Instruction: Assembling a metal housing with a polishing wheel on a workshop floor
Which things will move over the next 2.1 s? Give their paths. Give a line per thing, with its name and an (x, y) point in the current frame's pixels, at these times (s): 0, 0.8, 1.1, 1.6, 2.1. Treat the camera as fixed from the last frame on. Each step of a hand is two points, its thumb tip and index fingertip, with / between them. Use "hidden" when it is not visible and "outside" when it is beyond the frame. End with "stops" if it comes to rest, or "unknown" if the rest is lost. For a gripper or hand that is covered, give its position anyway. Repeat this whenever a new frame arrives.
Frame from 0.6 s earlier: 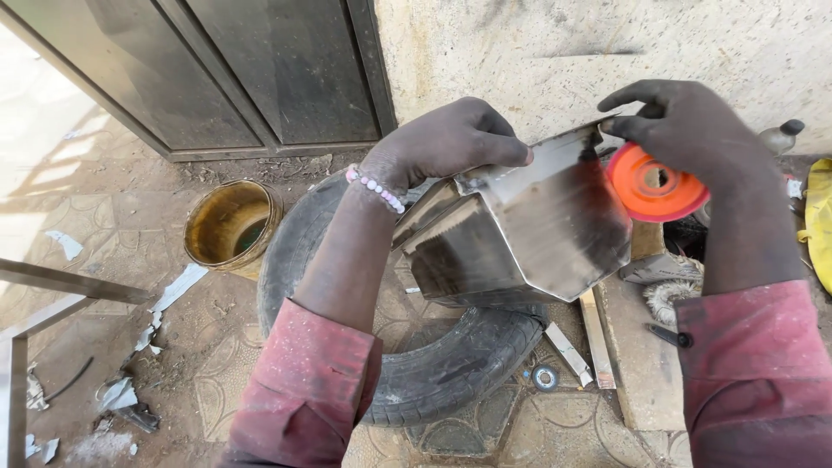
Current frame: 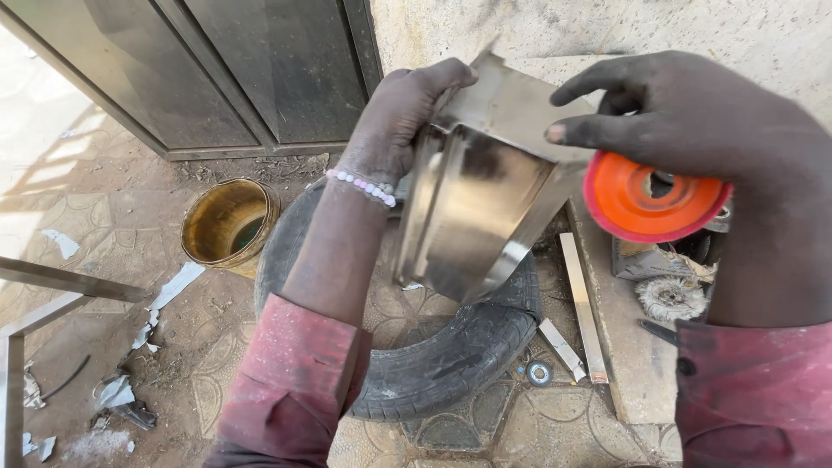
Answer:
shiny metal housing: (487, 182) (465, 186) (468, 187) (463, 184) (408, 255)
orange polishing wheel: (658, 187) (550, 186) (536, 185) (623, 133) (584, 175)
left hand: (475, 82)/(471, 97) (438, 114)/(478, 120) (457, 148)/(451, 133) (450, 130)/(434, 110) (422, 199)/(406, 192)
right hand: (554, 137)/(556, 112) (495, 142)/(501, 98) (487, 143)/(499, 89) (619, 45)/(623, 69) (551, 127)/(557, 126)

